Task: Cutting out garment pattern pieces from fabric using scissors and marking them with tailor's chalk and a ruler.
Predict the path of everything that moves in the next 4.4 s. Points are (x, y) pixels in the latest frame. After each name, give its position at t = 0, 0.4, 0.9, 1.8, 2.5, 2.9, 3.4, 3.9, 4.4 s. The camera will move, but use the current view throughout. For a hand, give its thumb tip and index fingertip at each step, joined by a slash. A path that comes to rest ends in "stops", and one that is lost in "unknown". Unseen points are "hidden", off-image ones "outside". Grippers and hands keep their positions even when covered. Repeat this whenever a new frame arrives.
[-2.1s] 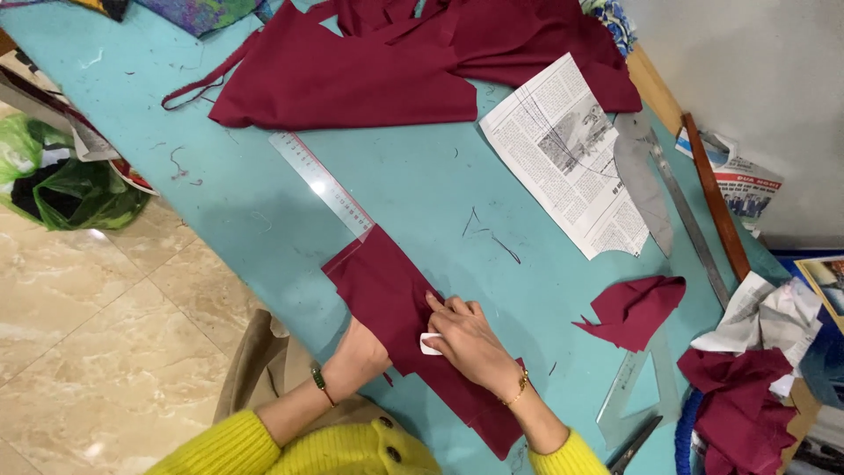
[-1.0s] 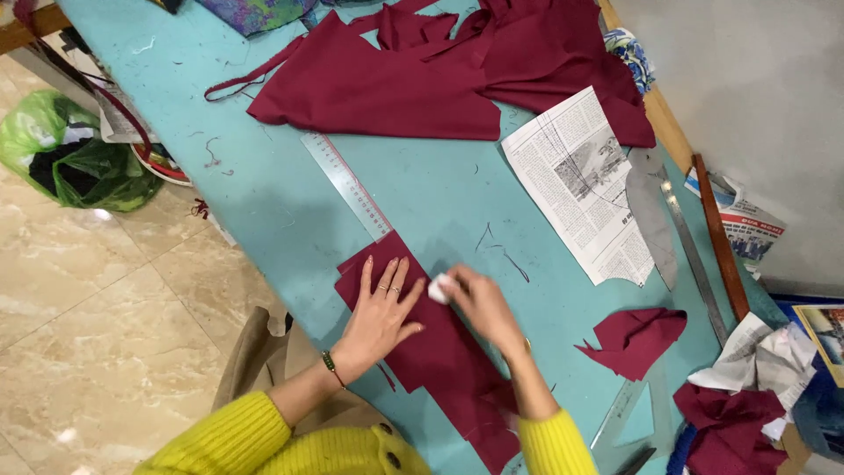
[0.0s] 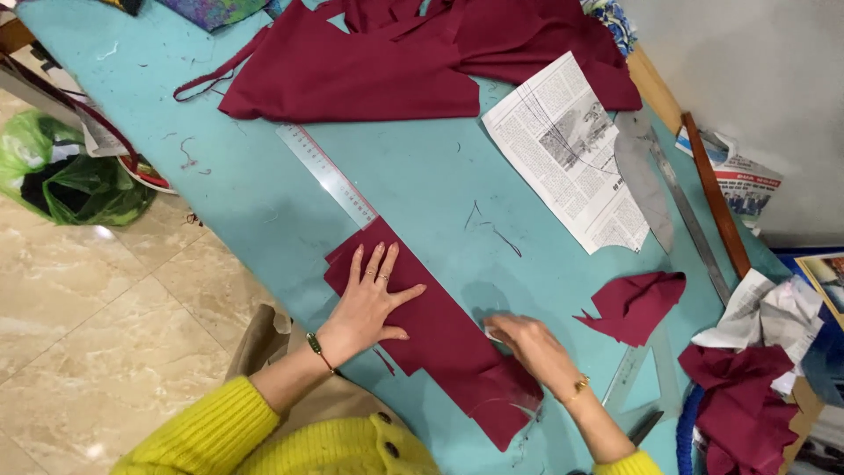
burgundy fabric bodice piece: (429, 330) (450, 358) (457, 384) (489, 431) (453, 394) (500, 404) (554, 323) stops
long clear plastic ruler: (351, 201) (351, 201) (351, 201) (351, 201) (351, 201) (351, 201) (351, 201) (426, 301) (417, 299)
white tailor's chalk: (494, 332) (500, 348) (512, 372) (507, 380) (477, 384) (473, 446) (440, 407) (426, 378) (426, 358)
left hand: (408, 341)/(424, 287) (396, 348)/(409, 322) (361, 298)/(368, 305) (383, 314)/(385, 319) (449, 253)/(445, 249) (459, 414)/(473, 403) (482, 302)/(494, 283) (425, 310)/(433, 285) (416, 311)/(425, 292)
right hand: (490, 332)/(483, 329) (505, 349)/(504, 333) (518, 373)/(519, 357) (513, 380)/(514, 363) (482, 387)/(487, 371) (469, 420)/(473, 418) (447, 413)/(445, 416) (432, 381)/(427, 385) (428, 357)/(427, 359)

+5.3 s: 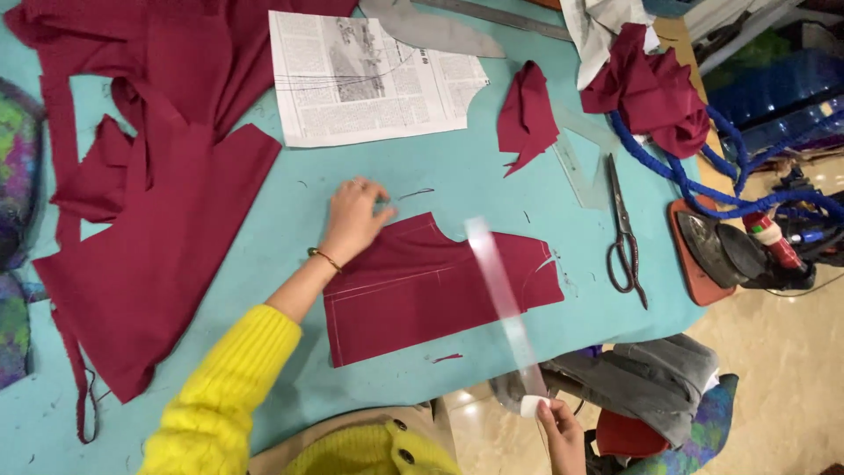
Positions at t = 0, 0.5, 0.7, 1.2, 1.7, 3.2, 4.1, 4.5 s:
burgundy fabric bodice piece: (429, 284) (434, 274) (429, 272) (434, 271) (434, 271) (389, 276) stops
long clear plastic ruler: (518, 343) (496, 355) (467, 360) (448, 358) (449, 359) (450, 360) (450, 359) (465, 349)
white tailor's chalk: (533, 406) (498, 417) (473, 428) (448, 423) (503, 310) (452, 272) (455, 422) (474, 401)
left hand: (392, 207)/(384, 199) (406, 215)/(402, 219) (407, 209)/(404, 209) (435, 299)/(427, 264) (435, 310)/(430, 268) (388, 276)/(375, 262) (331, 268)/(338, 294) (357, 275)/(334, 307)
right hand: (541, 401)/(536, 408) (508, 417)/(505, 421) (482, 426)/(478, 430) (456, 420)/(452, 427) (510, 311)/(514, 313) (453, 274)/(453, 267) (465, 413)/(463, 426) (485, 391)/(484, 401)

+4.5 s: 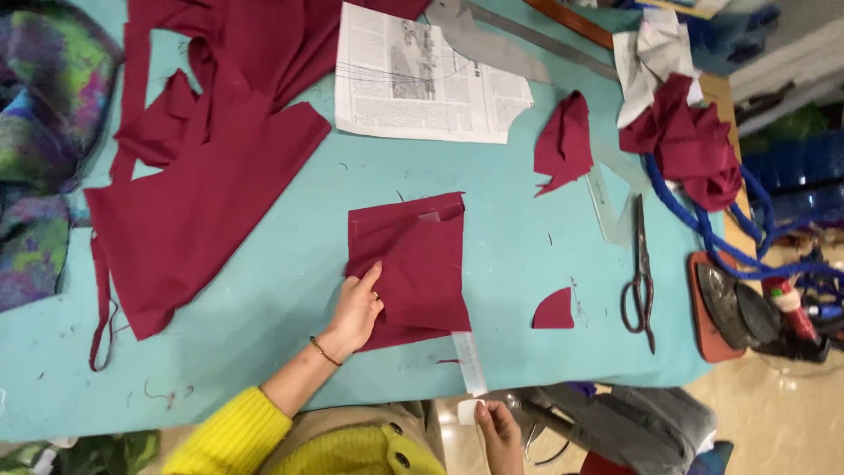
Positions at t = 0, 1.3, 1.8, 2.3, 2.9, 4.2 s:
burgundy fabric bodice piece: (411, 273) (446, 249) (442, 252) (464, 275) (429, 294) (415, 267)
long clear plastic ruler: (468, 359) (528, 180) (559, 211) (561, 211) (561, 211) (553, 206)
white tailor's chalk: (470, 412) (540, 195) (564, 222) (570, 224) stops
left hand: (381, 264)/(353, 291) (552, 349)/(556, 369) (448, 195)/(459, 186) (426, 210)/(429, 213) (343, 240)/(345, 230) (396, 337)/(376, 302)
right hand: (482, 405)/(478, 415) (546, 183)/(545, 190) (553, 234)/(563, 221) (531, 310)/(529, 309) (517, 256)/(513, 247) (563, 221)/(577, 220)

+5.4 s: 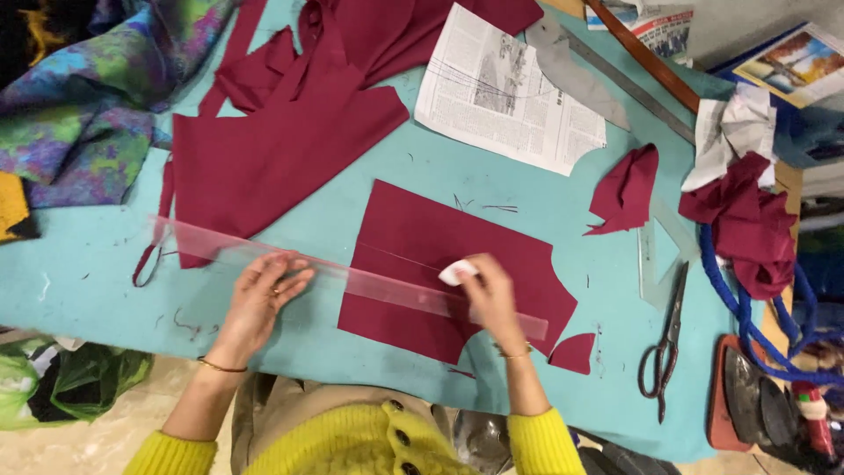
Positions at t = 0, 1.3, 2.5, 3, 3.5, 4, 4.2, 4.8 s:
long clear plastic ruler: (350, 278) (338, 247) (345, 250) (344, 248) (342, 250) (340, 250) (341, 253) (337, 272)
white tailor's chalk: (456, 272) (507, 281) (469, 263) (352, 230) (488, 296) (493, 305) (469, 304) (453, 311)
left hand: (281, 261)/(287, 259) (335, 257)/(322, 232) (361, 278)/(353, 254) (410, 327)/(399, 286) (408, 325)/(405, 278) (352, 273)/(335, 240) (347, 272)/(332, 246) (265, 275)/(220, 273)
right hand: (458, 271)/(459, 270) (512, 285)/(510, 282) (470, 268)/(471, 264) (356, 236)/(348, 234) (487, 286)/(472, 281) (492, 304)/(493, 304) (471, 305)/(475, 305) (454, 307)/(455, 310)

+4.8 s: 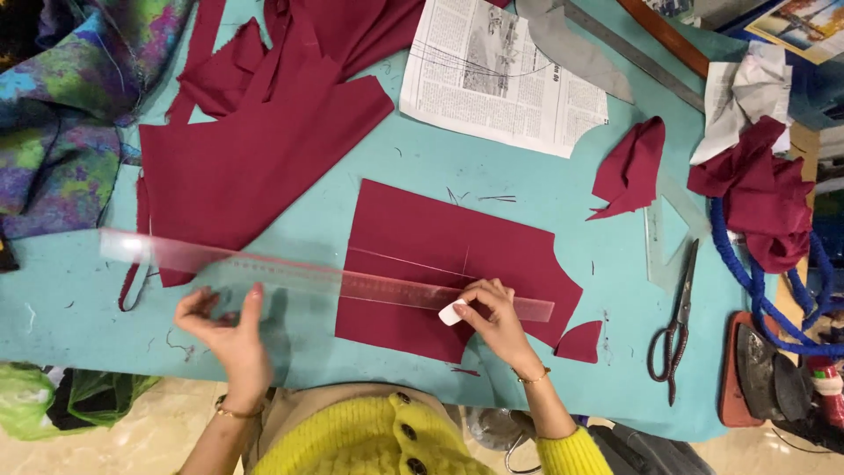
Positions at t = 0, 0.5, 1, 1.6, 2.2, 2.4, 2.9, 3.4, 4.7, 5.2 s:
long clear plastic ruler: (330, 280) (284, 289) (268, 288) (245, 290) (269, 269) (272, 263) (278, 259) (282, 258) (300, 227) (329, 241)
white tailor's chalk: (452, 313) (491, 259) (469, 273) (463, 275) (443, 271) (433, 269) (394, 262) (321, 247) (441, 363) (445, 381)
left hand: (255, 290)/(207, 291) (256, 288)/(257, 284) (256, 289)/(244, 281) (259, 288)/(240, 280) (261, 268)/(249, 266) (263, 262)/(253, 264) (265, 252)/(256, 257) (264, 251)/(257, 250) (301, 204)/(317, 220) (378, 253)/(395, 230)
right hand: (454, 306)/(455, 309) (496, 261)/(495, 258) (472, 274)/(472, 274) (465, 275)/(466, 276) (442, 274)/(441, 274) (432, 272)/(432, 273) (392, 266)/(393, 267) (319, 254)/(323, 256) (448, 363)/(445, 366) (442, 387)/(452, 379)

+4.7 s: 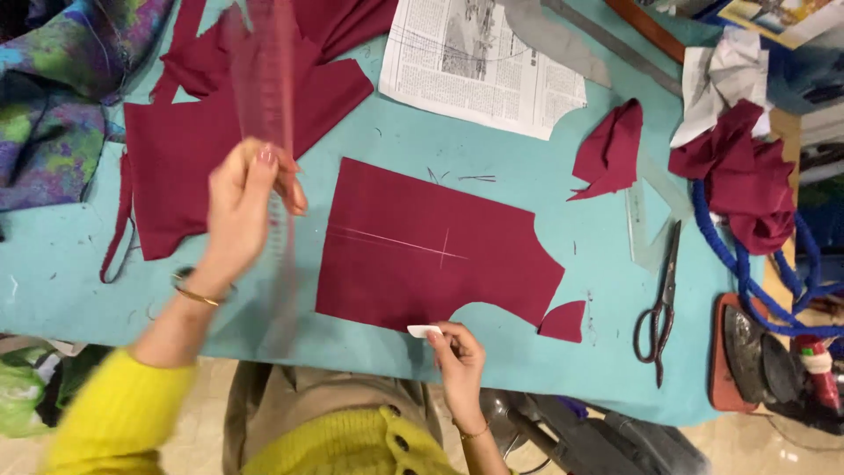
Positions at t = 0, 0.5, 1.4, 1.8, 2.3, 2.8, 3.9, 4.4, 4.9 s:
long clear plastic ruler: (274, 178) (310, 209) (312, 169) (303, 172) (301, 176) (296, 180) stops
white tailor's chalk: (423, 331) (431, 355) (439, 265) (440, 258) (440, 257) (425, 251) (389, 237) (372, 233) (301, 224)
left hand: (274, 153)/(292, 174) (360, 223)/(375, 200) (346, 191)/(373, 190) (344, 194)/(369, 192) (342, 197)/(368, 194) (340, 200)/(366, 197) (337, 207)/(361, 200) (337, 207)/(364, 200) (339, 207)/(368, 198)
right hand: (430, 332)/(428, 334) (427, 361)/(438, 354) (437, 266)/(451, 267) (438, 258)/(452, 262) (439, 258)/(452, 261) (424, 251)/(437, 253) (387, 236)/(400, 237) (370, 231)/(384, 232) (300, 227)/(316, 221)

